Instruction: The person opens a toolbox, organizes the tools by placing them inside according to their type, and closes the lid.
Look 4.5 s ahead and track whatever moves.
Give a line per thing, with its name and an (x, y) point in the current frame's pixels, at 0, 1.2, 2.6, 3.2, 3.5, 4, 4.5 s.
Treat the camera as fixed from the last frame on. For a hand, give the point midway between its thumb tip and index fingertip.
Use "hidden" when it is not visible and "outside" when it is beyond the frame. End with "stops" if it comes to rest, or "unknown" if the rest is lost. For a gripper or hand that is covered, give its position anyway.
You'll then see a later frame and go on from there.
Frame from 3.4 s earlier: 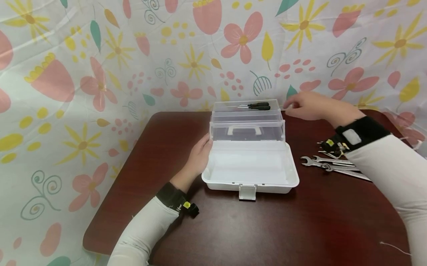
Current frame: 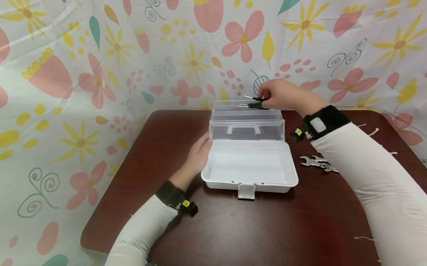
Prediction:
black-handled screwdriver: (260, 100) (249, 106) (248, 108) (252, 108) stops
right hand: (270, 101) (258, 106) (258, 108) (278, 103) (309, 112) (342, 132) (341, 140)

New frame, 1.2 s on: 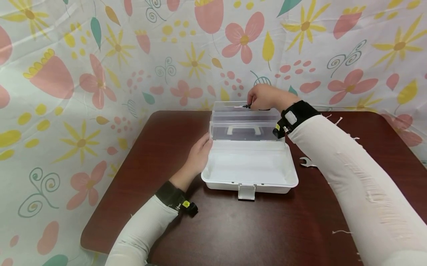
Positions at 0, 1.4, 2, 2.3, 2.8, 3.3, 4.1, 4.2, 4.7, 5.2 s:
right hand: (258, 107) (258, 109) (278, 104) (309, 113) (342, 133) (341, 141) (345, 144) (345, 144) (346, 144) (343, 139)

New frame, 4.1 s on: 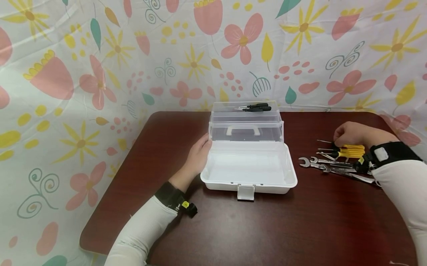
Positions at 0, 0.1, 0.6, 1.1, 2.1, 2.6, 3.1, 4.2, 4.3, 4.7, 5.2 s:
yellow-handled screwdriver: (336, 143) (336, 143) (336, 143) (334, 140) (298, 111) (269, 106) (251, 113) (246, 116) stops
right hand: (343, 145) (343, 145) (344, 144) (341, 140) (302, 112) (275, 107) (257, 114) (252, 118) stops

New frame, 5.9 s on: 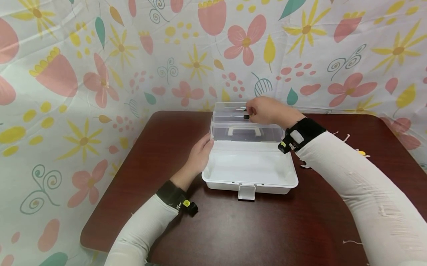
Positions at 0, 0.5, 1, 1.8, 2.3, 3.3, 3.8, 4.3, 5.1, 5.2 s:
yellow-handled screwdriver: hidden hidden hidden hidden (341, 152) (342, 151) (339, 149) (338, 148) (338, 144) (338, 144)
right hand: (258, 118) (258, 121) (259, 121) (273, 119) (322, 133) (350, 149) (350, 149) (350, 150) (350, 148) (350, 146)

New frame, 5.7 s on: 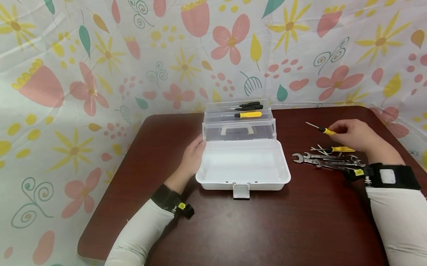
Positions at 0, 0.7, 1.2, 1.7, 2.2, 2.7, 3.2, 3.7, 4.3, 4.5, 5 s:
yellow-handled screwdriver: (326, 131) (323, 125) (319, 122) (312, 122) (307, 125) (301, 127) (297, 122) (282, 112) (256, 98) (250, 99) (235, 109)
right hand: (335, 133) (331, 129) (328, 126) (322, 127) (316, 130) (310, 131) (306, 126) (292, 115) (267, 101) (262, 101) (248, 109)

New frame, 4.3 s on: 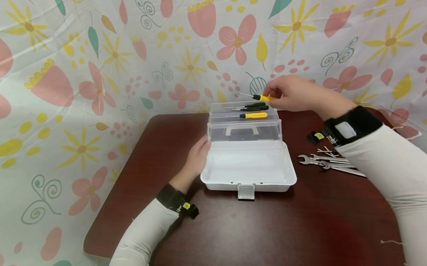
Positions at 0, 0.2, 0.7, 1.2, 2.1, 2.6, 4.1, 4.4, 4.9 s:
yellow-handled screwdriver: (262, 98) (256, 100) (240, 109) (243, 115) (246, 118) stops
right hand: (273, 101) (268, 101) (253, 109) (254, 115) (259, 117) (260, 117) (264, 115) (278, 114) (316, 123)

